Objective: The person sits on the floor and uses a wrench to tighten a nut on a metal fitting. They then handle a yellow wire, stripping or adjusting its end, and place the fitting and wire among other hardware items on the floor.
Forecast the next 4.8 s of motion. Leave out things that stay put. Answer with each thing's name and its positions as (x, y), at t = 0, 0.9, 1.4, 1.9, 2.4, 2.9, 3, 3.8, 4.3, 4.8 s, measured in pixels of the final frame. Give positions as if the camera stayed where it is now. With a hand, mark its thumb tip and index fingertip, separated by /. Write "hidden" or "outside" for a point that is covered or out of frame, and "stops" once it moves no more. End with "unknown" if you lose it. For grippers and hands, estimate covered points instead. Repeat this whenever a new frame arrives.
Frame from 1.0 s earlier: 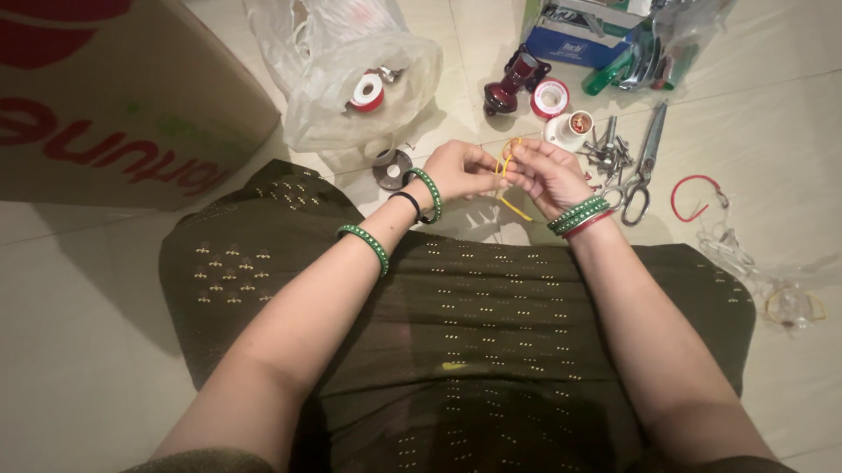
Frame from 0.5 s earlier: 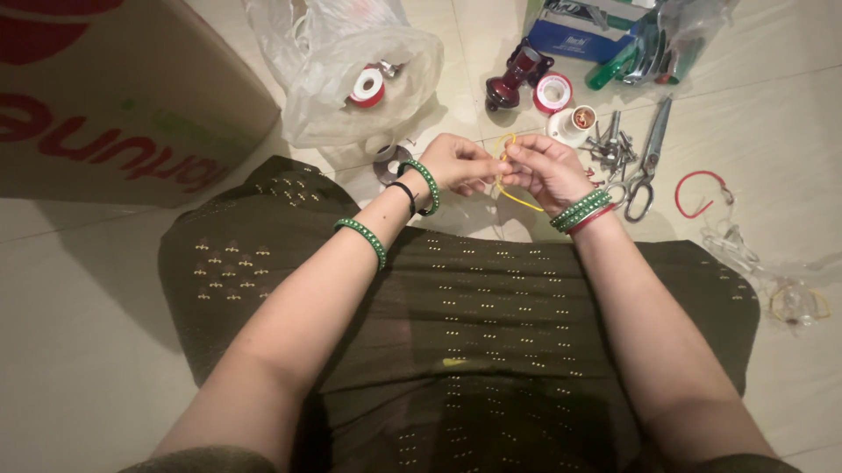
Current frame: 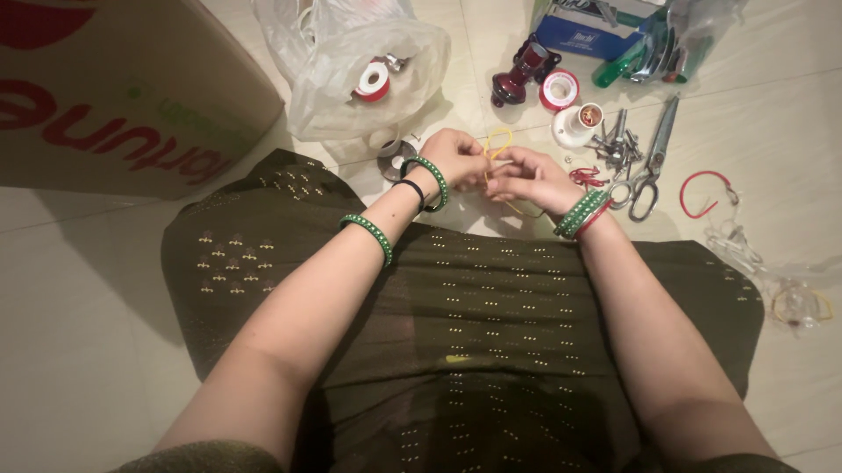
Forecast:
yellow wire: (492, 160) (483, 153) (485, 151) (485, 154) (496, 161) (503, 167) (500, 170) (488, 170) (475, 156) (493, 162)
left hand: (489, 161)/(484, 166) (477, 140)/(479, 140) (484, 140)/(480, 147) (473, 145)/(476, 144) (488, 142)/(493, 130) (499, 169)/(518, 125) (505, 176)/(517, 125) (490, 159)/(501, 137) (473, 151)/(479, 139) (486, 149)/(486, 159)
right hand: (497, 179)/(486, 163) (481, 195)/(488, 170) (486, 186)/(482, 167) (486, 179)/(485, 149) (505, 164)/(501, 153) (512, 155)/(507, 147) (514, 153)/(507, 144) (501, 154)/(502, 146) (476, 179)/(474, 171) (485, 169)/(488, 154)

